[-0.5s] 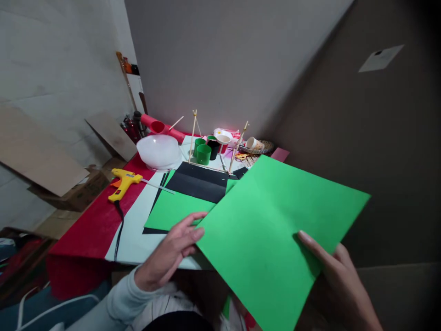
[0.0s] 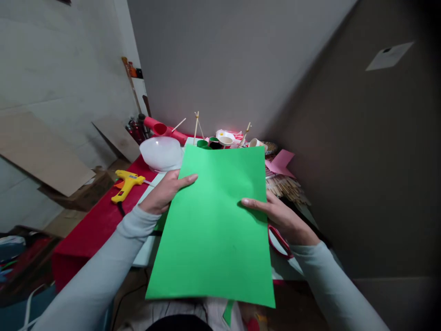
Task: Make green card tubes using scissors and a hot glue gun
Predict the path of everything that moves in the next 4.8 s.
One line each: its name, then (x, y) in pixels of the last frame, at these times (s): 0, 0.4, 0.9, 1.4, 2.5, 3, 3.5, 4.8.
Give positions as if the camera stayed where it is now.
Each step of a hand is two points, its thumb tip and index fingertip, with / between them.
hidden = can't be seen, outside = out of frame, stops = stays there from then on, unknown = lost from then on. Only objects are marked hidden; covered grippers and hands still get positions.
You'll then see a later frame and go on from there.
green card sheet: (217, 221) (210, 205) (216, 204) (217, 183) (213, 194) (220, 191) (216, 189) (214, 194)
left hand: (202, 177)/(202, 174) (200, 174)/(200, 170) (201, 173)/(200, 170) (200, 172)/(200, 168) (188, 162)/(191, 166) (186, 162)/(190, 163) unknown
right hand: (242, 198)/(238, 188) (236, 176)/(235, 182) (239, 177)/(237, 183) (236, 184)/(232, 179) (245, 182)/(241, 179) (249, 180)/(245, 178) (250, 181)/(244, 180) (238, 178)/(239, 174)

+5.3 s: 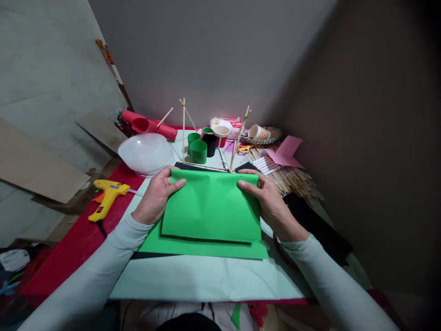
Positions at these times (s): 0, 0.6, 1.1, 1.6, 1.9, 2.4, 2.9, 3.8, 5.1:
green card sheet: (210, 205) (215, 182) (200, 179) (220, 216) (216, 215) (214, 210) (212, 212) (206, 192) (194, 178)
red-handled scissors: (278, 243) (278, 243) (278, 243) (278, 243) (278, 243) (278, 243) (278, 243) (278, 243) (267, 199)
left hand: (191, 181)/(181, 174) (159, 158)/(186, 161) (198, 185)/(196, 174) (215, 213)/(216, 203) (210, 205)/(209, 194) (209, 198)/(209, 193) (208, 197)/(207, 190) (204, 191)/(201, 182) (198, 182)/(190, 171)
right hand: (237, 182)/(239, 173) (248, 172)/(250, 168) (237, 184)/(231, 180) (246, 179)/(231, 186) (241, 182)/(231, 184) (240, 181)/(229, 185) unknown

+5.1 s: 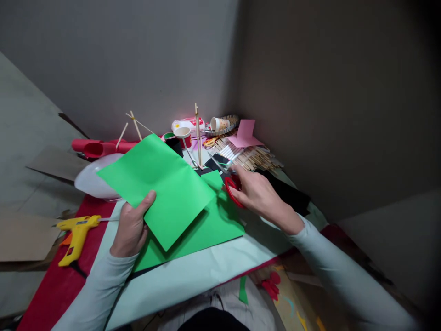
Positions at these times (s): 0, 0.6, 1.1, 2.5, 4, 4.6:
green card sheet: (158, 187) (169, 191) (178, 201) (205, 219) (152, 181) (139, 179)
red-handled scissors: (229, 183) (249, 199) (249, 199) (249, 199) (240, 197) (228, 177)
left hand: (161, 189)/(155, 181) (168, 198)/(161, 189) (173, 198)/(170, 187) (190, 212)/(198, 202) (148, 187)/(147, 179) (134, 189)/(139, 179)
right hand: (225, 188)/(228, 181) (206, 179)/(205, 182) (204, 178)/(210, 189) (218, 167)/(222, 178) (252, 204)/(247, 202) (222, 181)/(212, 173)

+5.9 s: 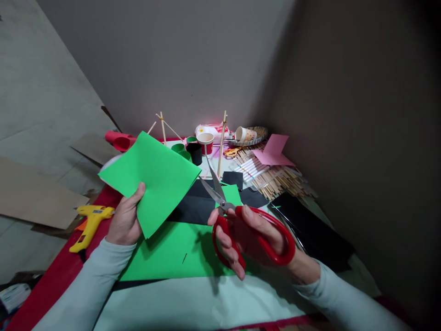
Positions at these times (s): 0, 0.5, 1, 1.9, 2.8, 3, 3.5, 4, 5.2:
green card sheet: (152, 179) (154, 180) (147, 176) (150, 176) (152, 176) (150, 177) (155, 179) (158, 180) (164, 187)
left hand: (145, 185)/(149, 175) (150, 184)/(150, 176) (144, 181)/(144, 174) (147, 181)/(146, 175) (147, 185)/(150, 174) (145, 185)/(150, 175) (151, 184)/(152, 175) (159, 184)/(155, 177) (165, 189)/(161, 180)
right hand: (241, 204)/(214, 225) (242, 204)/(215, 224) (241, 206)/(215, 229) (241, 208)/(214, 230) (240, 208)/(216, 231) (242, 209)/(216, 232) (243, 205)/(215, 226) (243, 204)/(219, 226) (241, 198)/(227, 244)

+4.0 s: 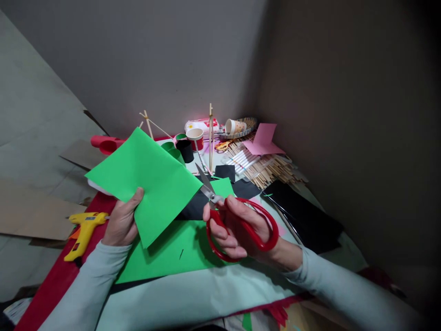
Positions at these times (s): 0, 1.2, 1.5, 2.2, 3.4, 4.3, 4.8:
green card sheet: (147, 180) (153, 187) (153, 191) (154, 188) (152, 187) (152, 209) (153, 223)
red-handled scissors: (229, 214) (226, 213) (229, 215) (228, 214) (227, 216) (230, 298) (238, 302)
left hand: (147, 185)/(144, 178) (154, 189)/(151, 181) (154, 191)/(152, 182) (153, 190)/(149, 180) (155, 194)/(149, 186) unknown
right hand: (227, 195)/(206, 219) (227, 189)/(217, 235) (228, 190)/(215, 239) (224, 194)/(217, 239) (224, 199)/(213, 220) (231, 283)/(215, 274) (237, 281)/(228, 285)

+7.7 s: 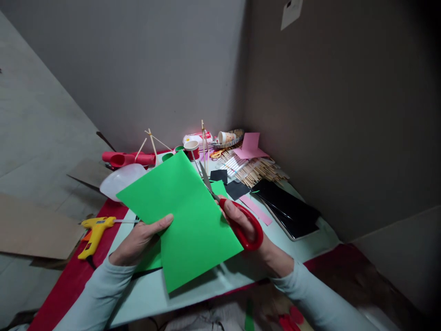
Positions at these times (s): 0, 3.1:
green card sheet: (186, 216) (182, 231)
left hand: (175, 212)/(175, 200) (170, 227)/(179, 213)

